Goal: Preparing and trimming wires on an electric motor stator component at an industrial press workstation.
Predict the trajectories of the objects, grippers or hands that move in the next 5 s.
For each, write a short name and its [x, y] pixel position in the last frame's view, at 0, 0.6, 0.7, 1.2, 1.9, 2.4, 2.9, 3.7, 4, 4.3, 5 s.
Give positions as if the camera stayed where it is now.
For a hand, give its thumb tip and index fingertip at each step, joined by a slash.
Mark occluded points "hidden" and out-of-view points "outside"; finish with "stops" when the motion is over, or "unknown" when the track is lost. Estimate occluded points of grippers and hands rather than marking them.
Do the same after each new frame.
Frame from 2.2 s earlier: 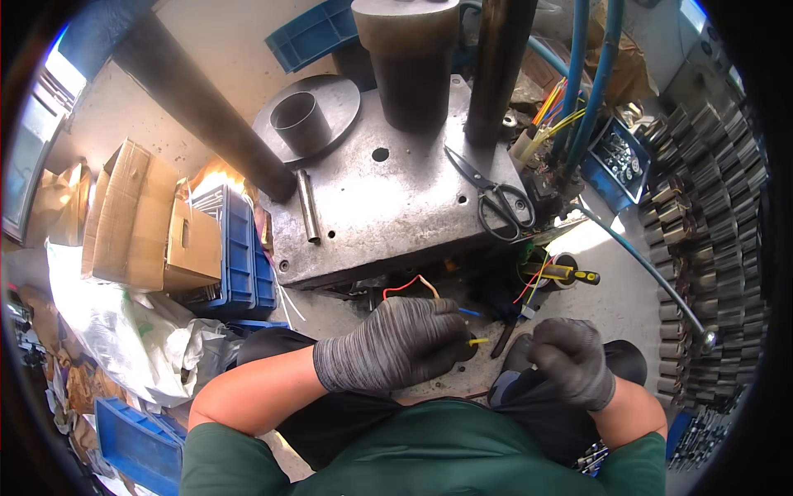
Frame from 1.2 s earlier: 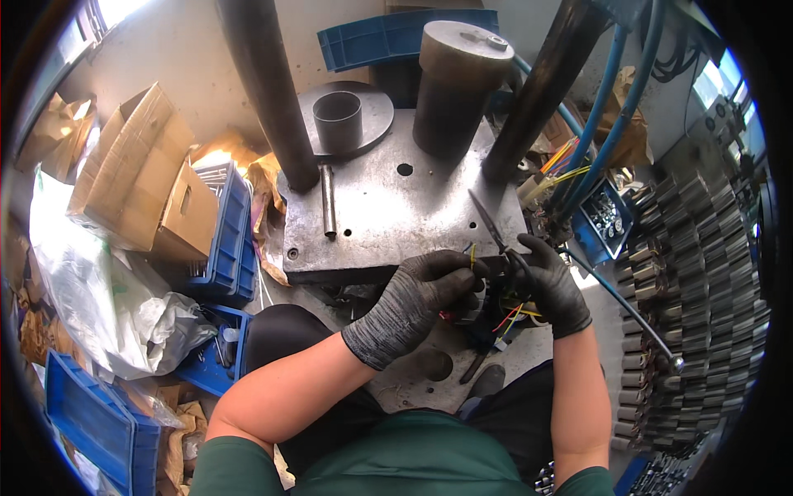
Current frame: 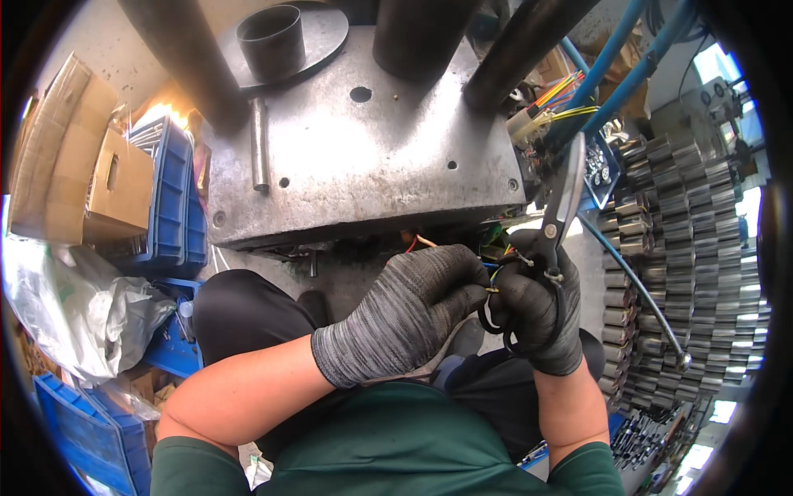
black-handled scissors: [549, 243] [532, 300] [516, 301] [515, 305] [510, 322] [517, 324] [527, 317] [534, 325] [526, 315] [520, 310] [519, 327]
motor stator with colored wires: [463, 288] [453, 306] [452, 307] [455, 320] [455, 325] [453, 326] [455, 321] [459, 312] [455, 316] [452, 313] [440, 321]
left hand: [482, 293]/[478, 284] [477, 275]/[468, 271] [479, 279]/[470, 268] [492, 306]/[486, 270] [487, 304]/[489, 284] [485, 301]/[490, 291] [484, 308]/[482, 295] [482, 318]/[486, 309] [479, 310]/[483, 299] [474, 302]/[472, 276] [461, 303]/[464, 294]
right hand: [509, 281]/[509, 235] [497, 322]/[521, 260] [488, 324]/[510, 268] [488, 316]/[508, 267] [475, 359]/[486, 297] [477, 377]/[488, 308] [487, 358]/[506, 288] [540, 350]/[470, 323] [486, 365]/[490, 300] [482, 333]/[506, 277] [491, 372]/[466, 324]

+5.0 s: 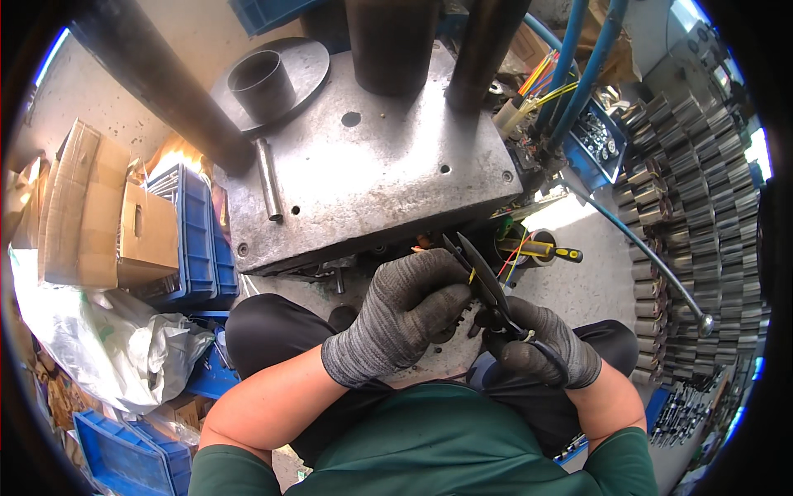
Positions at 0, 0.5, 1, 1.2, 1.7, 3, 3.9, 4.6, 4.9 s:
black-handled scissors: [499, 308] [520, 299] [500, 309] [495, 302] [493, 303] [491, 314] [519, 321] [492, 306] [488, 307]
motor stator with colored wires: [446, 315] [446, 304] [441, 298] [440, 307] [443, 327] [439, 326] [447, 340] [431, 316] [428, 312]
left hand: [462, 296]/[467, 287] [466, 310]/[474, 294] [460, 307]/[465, 281] [462, 282]/[456, 262] [463, 303]/[464, 281] [455, 314]/[465, 298] [459, 329]/[470, 313] [459, 296]/[462, 288] [460, 292]/[458, 283]
right hand: [499, 357]/[475, 316] [499, 342]/[504, 275] [489, 359]/[480, 305] [491, 354]/[473, 300] [476, 332]/[486, 271] [493, 360]/[471, 317] [552, 344]/[486, 319] [477, 339]/[488, 288] [476, 355]/[467, 305]

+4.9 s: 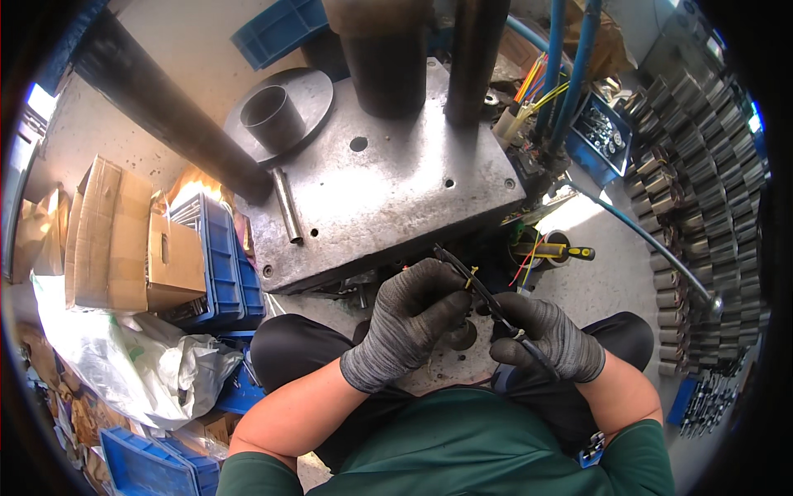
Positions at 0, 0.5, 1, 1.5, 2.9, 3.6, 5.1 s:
black-handled scissors: [493, 309] [497, 314] [498, 320] [528, 210] [471, 170] stops
motor stator with colored wires: [440, 317] [441, 319] [439, 327] [452, 319] [479, 362] [453, 305] [481, 296]
left hand: [468, 297]/[466, 289] [467, 301]/[469, 291] [463, 318]/[464, 309] [459, 315]/[467, 297] [462, 385]/[469, 373] [433, 287]/[444, 288] [438, 306]/[431, 281]
right hand: [487, 355]/[479, 309] [487, 353]/[484, 301] [519, 349]/[477, 329] [545, 232]/[511, 219] [531, 384]/[525, 377] [520, 306]/[510, 288] [509, 297]/[475, 258]

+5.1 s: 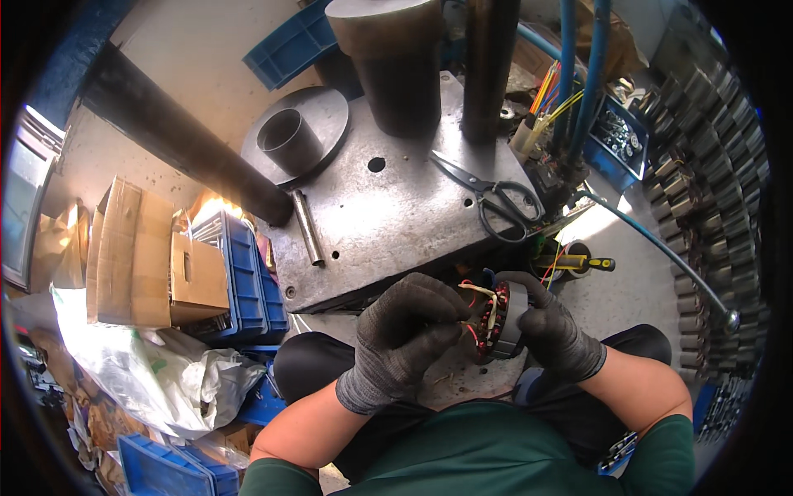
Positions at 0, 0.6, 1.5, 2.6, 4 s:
black-handled scissors: [487, 190] [487, 190] [487, 190] [508, 213] [520, 299]
motor stator with colored wires: [498, 319] [498, 326] [473, 327] [455, 322] [492, 332]
left hand: [455, 332]/[448, 308] [469, 298]/[474, 273] [479, 331]/[481, 321] [461, 305]/[468, 299] [491, 320]/[492, 301]
right hand: [525, 318]/[494, 278] [523, 315]/[489, 272] [494, 332]/[492, 290] [521, 245]/[520, 210] [510, 318]/[500, 298]

